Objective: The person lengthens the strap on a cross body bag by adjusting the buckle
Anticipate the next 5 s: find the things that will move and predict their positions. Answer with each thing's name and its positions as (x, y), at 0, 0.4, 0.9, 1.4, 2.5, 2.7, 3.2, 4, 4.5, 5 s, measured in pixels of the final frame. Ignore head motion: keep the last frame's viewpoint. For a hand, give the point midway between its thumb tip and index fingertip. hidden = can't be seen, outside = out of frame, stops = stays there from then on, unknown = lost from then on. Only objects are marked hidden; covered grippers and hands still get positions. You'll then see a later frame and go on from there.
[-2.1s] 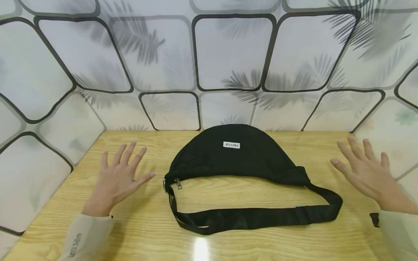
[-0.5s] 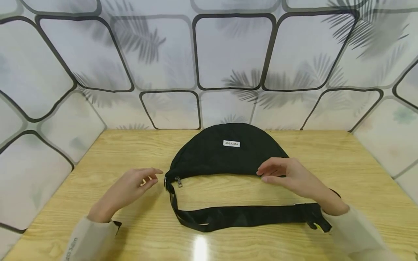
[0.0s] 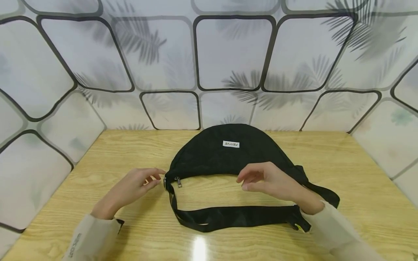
left hand: (163, 178) (165, 178) (169, 181) (170, 183) (169, 179) (172, 178) (172, 179) (172, 179) (174, 184) (171, 182)
right hand: (240, 184) (228, 192) (216, 205) (204, 220) (217, 193) (220, 189) (201, 189) (193, 181) (187, 183) (185, 181)

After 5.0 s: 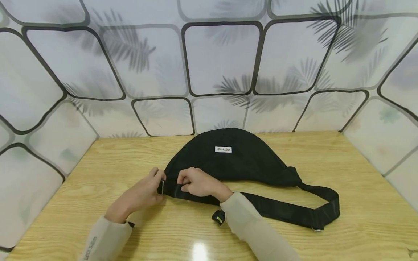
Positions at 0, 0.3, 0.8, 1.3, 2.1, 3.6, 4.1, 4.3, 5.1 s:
left hand: (165, 188) (163, 180) (167, 179) (173, 180) (178, 181) (179, 180) (177, 180) (177, 180) (181, 182)
right hand: (180, 187) (181, 183) (178, 182) (178, 181) (186, 181) (184, 185) (190, 184) (197, 183) (179, 175)

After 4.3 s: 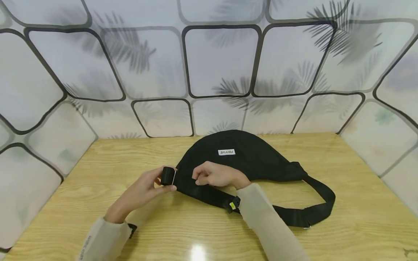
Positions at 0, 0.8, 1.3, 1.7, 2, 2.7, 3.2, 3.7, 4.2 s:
right hand: (196, 184) (179, 175) (180, 174) (177, 174) (172, 181) (173, 182) (173, 181) (174, 182) (176, 182)

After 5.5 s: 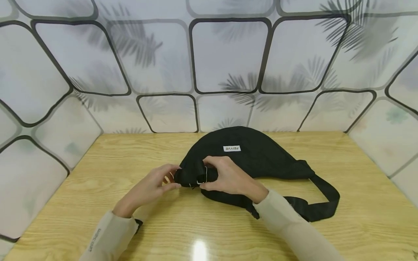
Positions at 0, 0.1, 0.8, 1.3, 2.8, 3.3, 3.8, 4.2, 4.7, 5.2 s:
left hand: (181, 177) (181, 177) (181, 177) (181, 178) (184, 170) (214, 169) (234, 173) stops
right hand: (199, 177) (200, 177) (210, 176) (221, 176) (236, 176) (236, 176) (235, 173) (239, 173) (244, 168) (246, 173)

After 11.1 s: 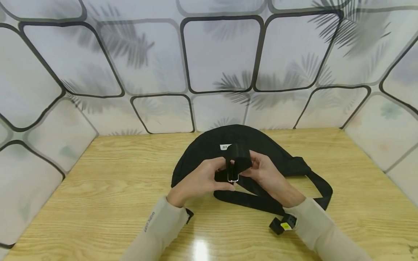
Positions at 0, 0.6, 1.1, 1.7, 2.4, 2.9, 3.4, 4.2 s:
left hand: (235, 179) (232, 173) (230, 172) (231, 173) (230, 174) (225, 176) (222, 176) (218, 177)
right hand: (234, 163) (230, 170) (229, 171) (231, 173) (239, 172) (247, 171) (253, 171) (263, 173)

